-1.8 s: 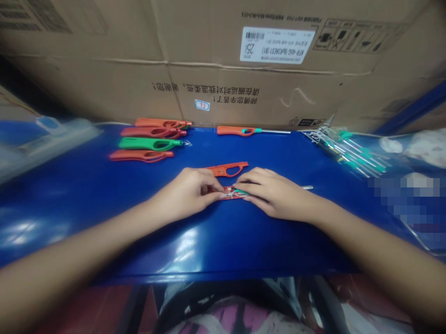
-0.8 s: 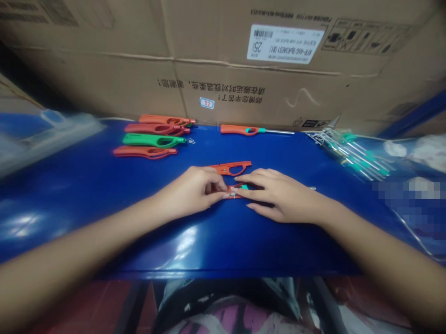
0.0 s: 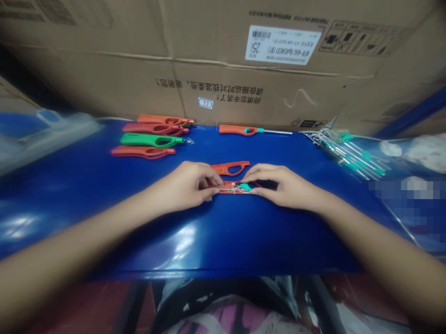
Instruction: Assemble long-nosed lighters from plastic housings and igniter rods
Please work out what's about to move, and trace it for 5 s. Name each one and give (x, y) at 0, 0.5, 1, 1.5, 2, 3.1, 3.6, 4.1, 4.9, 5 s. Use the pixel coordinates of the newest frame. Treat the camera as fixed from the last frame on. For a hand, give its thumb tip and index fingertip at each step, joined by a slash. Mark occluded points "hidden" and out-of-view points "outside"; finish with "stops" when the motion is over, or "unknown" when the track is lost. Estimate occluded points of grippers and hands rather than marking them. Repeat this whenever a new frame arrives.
orange housing cover half: (226, 169) (226, 169) (226, 169) (226, 169) (226, 169) (240, 170) (234, 174) (232, 179) (230, 184) (230, 184)
left hand: (221, 191)/(224, 189) (223, 190)/(225, 189) (233, 202)/(245, 193) (232, 198)/(246, 192) (232, 199)/(243, 192) (217, 182)/(220, 176) (218, 186)/(234, 167) (217, 190)/(225, 176) (216, 194)/(223, 185) (216, 195)/(223, 185)
right hand: (252, 190)/(240, 185) (254, 189)/(242, 186) (251, 189)/(240, 187) (250, 189)/(239, 186) (258, 190)/(241, 186) (265, 173)/(263, 173) (256, 168)/(254, 169) (248, 187)/(244, 173) (248, 194)/(247, 183) (248, 194)/(247, 183)

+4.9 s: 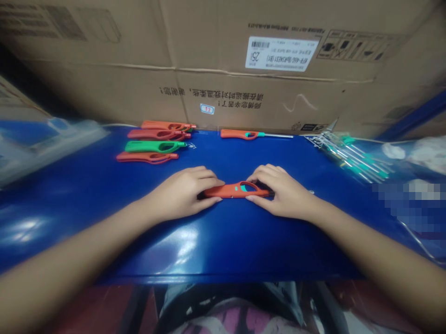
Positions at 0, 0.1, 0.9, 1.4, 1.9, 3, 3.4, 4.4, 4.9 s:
orange long-nosed lighter body with rod: (233, 193) (233, 193) (234, 193) (234, 187) (235, 186) (233, 190) (233, 200) (231, 179) (229, 177)
orange housing cover half: (232, 189) (232, 189) (232, 190) (233, 185) (233, 184) (232, 188) (232, 198) (230, 177) (227, 175)
left hand: (218, 199)/(225, 190) (218, 199)/(225, 190) (218, 199)/(225, 190) (222, 195)/(226, 187) (222, 193)/(228, 185) (229, 200)/(233, 186) (232, 210)/(238, 203) (222, 187)/(224, 179) (220, 185)/(222, 178)
right hand: (249, 198)/(248, 187) (249, 198)/(248, 187) (250, 199)/(248, 188) (254, 190)/(251, 184) (255, 190)/(256, 185) (249, 198)/(240, 181) (250, 205)/(238, 200) (266, 182)/(264, 168) (274, 175)/(271, 172)

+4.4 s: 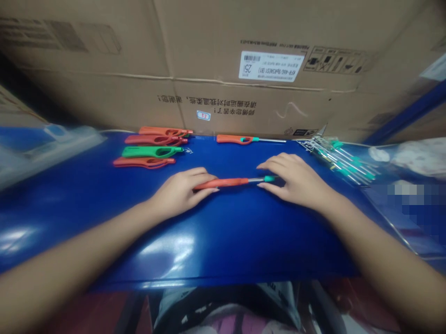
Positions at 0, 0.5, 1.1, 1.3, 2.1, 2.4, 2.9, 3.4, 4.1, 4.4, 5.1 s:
orange long-nosed lighter body with rod: (226, 183) (224, 180) (224, 190) (224, 194) (226, 184) (227, 192) (231, 195) (232, 200) (239, 192) (238, 193) (232, 198)
orange housing cover half: (225, 181) (223, 178) (223, 190) (222, 194) (225, 183) (226, 191) (229, 195) (231, 199) (238, 191) (237, 192) (231, 197)
left hand: (217, 190)/(220, 183) (215, 188)/(218, 182) (224, 199)/(220, 197) (225, 203)/(215, 206) (221, 193)/(219, 180) (223, 201)/(221, 195) (225, 202)/(225, 194) (230, 207)/(232, 201) (222, 200)/(226, 188) (221, 200)/(227, 189) (225, 212)/(230, 192)
right hand: (260, 185)/(258, 171) (267, 178)/(264, 175) (252, 191)/(250, 187) (253, 194)/(253, 193) (254, 185)/(250, 180) (255, 189)/(252, 186) (249, 197)/(245, 194) (242, 201)/(241, 200) (306, 158)/(314, 149) (314, 161)/(324, 152) (230, 174)/(232, 175)

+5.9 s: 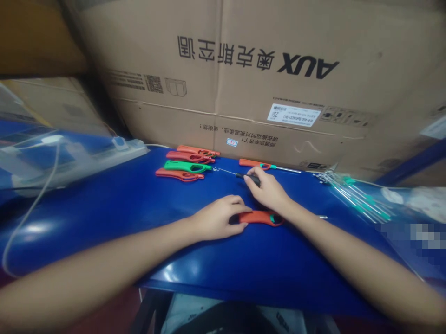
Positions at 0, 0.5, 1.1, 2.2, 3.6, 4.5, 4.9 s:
orange long-nosed lighter body with rod: (258, 217) (270, 224) (275, 225) (275, 225) (273, 225) (272, 225) (269, 227)
orange housing cover half: (257, 216) (269, 223) (274, 224) (274, 224) (272, 224) (271, 224) (268, 226)
black and yellow screwdriver: (244, 177) (291, 178) (287, 188) (292, 191) (291, 202) (292, 209) (293, 213)
small silver screw: (217, 170) (255, 190) (255, 203) (253, 206) (255, 221) (256, 224) hidden
left hand: (245, 225)/(254, 213) (254, 234)/(263, 219) (253, 221)/(256, 204) (252, 214)/(249, 217) (254, 227)/(255, 226) (253, 231)/(252, 232) (251, 231)/(249, 232)
right hand: (246, 177)/(247, 178) (304, 163)/(299, 175) (299, 170)/(291, 183) (307, 175)/(296, 186) (299, 188)/(292, 197) (299, 198)/(292, 204) (296, 212)/(287, 209)

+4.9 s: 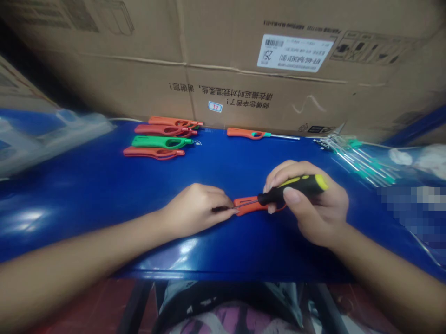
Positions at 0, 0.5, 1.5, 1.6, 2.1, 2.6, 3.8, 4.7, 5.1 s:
orange long-nosed lighter body with rod: (256, 205) (252, 206) (259, 204) (259, 204) (259, 203) (259, 203) (266, 198) stops
orange housing cover half: (254, 204) (251, 205) (258, 203) (257, 203) (258, 202) (258, 202) (264, 197) stops
black and yellow screwdriver: (280, 193) (273, 182) (289, 175) (286, 178) (282, 177) (277, 179) (280, 170) stops
left hand: (235, 212)/(234, 213) (242, 224)/(236, 224) (242, 213)/(240, 213) (243, 214)/(241, 214) (241, 219)/(247, 196) (239, 219)/(251, 201) (249, 212)/(259, 194) (257, 210)/(244, 198) (258, 210)/(245, 199)
right hand: (284, 191)/(273, 187) (260, 206)/(288, 149) (277, 188)/(315, 143) (277, 190)/(319, 147) (273, 190)/(306, 147) (269, 192)/(294, 150) (258, 182)/(263, 145) (284, 166)/(277, 126) (288, 164)/(274, 139)

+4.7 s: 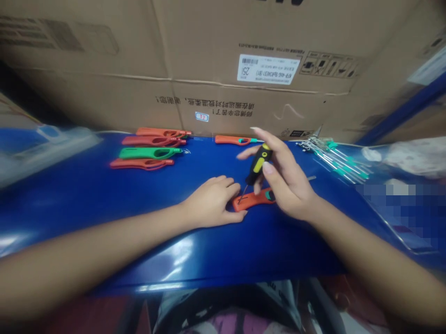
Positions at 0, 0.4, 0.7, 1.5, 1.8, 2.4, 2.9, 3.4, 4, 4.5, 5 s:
black and yellow screwdriver: (256, 169) (257, 171) (260, 175) (254, 171) (257, 175) (259, 175) (256, 186) (255, 172) (260, 177) (252, 174) (259, 174)
right hand: (262, 169)/(252, 134) (264, 167)/(251, 146) (271, 170)/(250, 151) (269, 164)/(247, 142) (265, 170)/(248, 149) (253, 177)/(248, 156) (260, 179)/(244, 166) (265, 170)/(246, 142) (250, 182)/(244, 160) (261, 173)/(244, 145) (251, 179)/(247, 160)

